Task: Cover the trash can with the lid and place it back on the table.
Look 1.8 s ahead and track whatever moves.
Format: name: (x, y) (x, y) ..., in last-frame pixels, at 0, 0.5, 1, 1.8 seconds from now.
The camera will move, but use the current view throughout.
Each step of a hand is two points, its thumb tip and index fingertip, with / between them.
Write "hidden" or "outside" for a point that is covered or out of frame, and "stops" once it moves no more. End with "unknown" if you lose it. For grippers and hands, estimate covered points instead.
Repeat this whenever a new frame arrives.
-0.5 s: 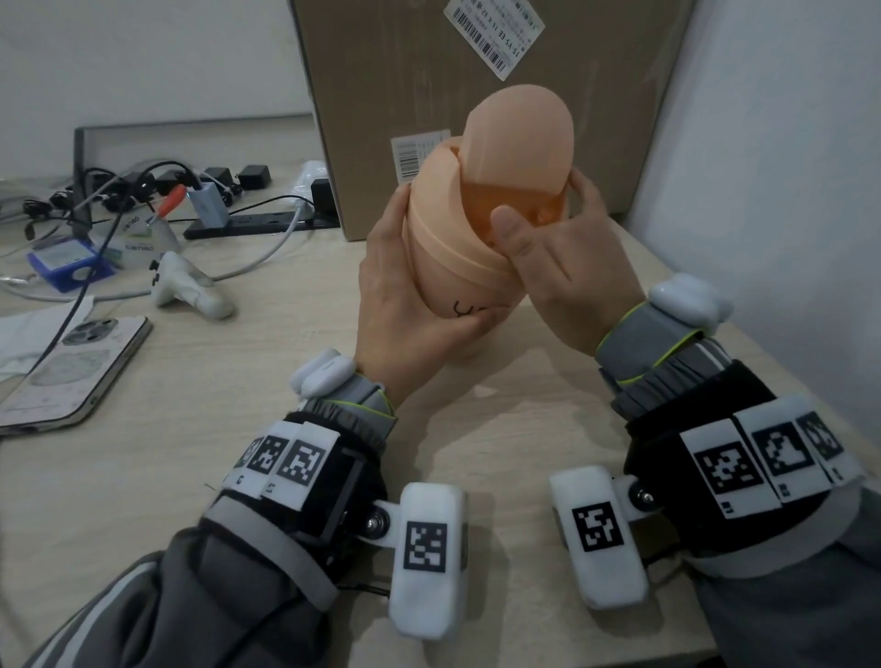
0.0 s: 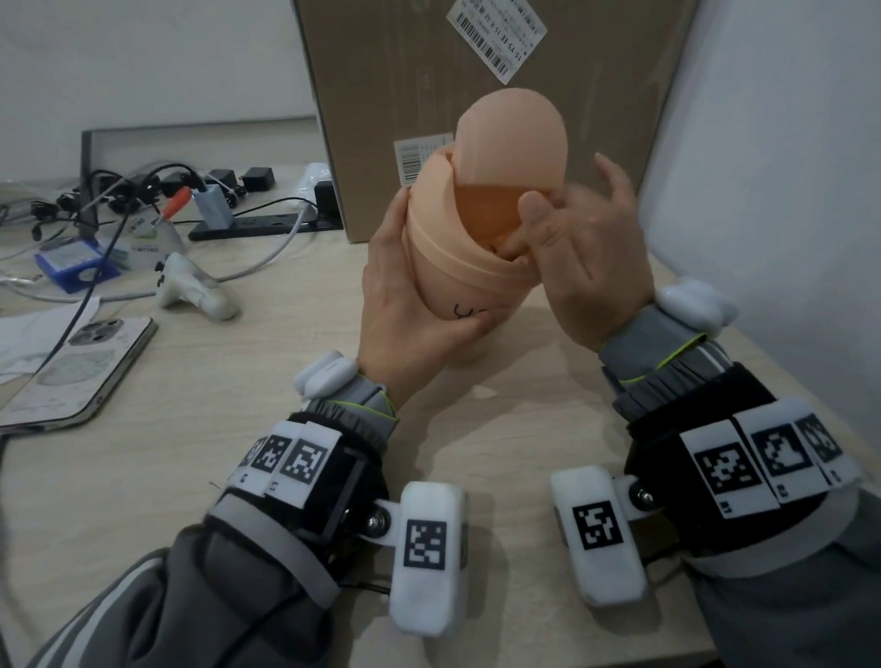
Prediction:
small peach trash can: (463, 273) (465, 285) (466, 284) (563, 189)
peach swing lid: (501, 163) (477, 183) (479, 191) (563, 118)
left hand: (502, 309)/(404, 191) (497, 306)/(391, 199) (496, 306)/(392, 197) (591, 183)/(506, 135)
right hand: (533, 188)/(504, 259) (534, 191)/(517, 142) (547, 181)/(526, 143) (604, 60)/(571, 81)

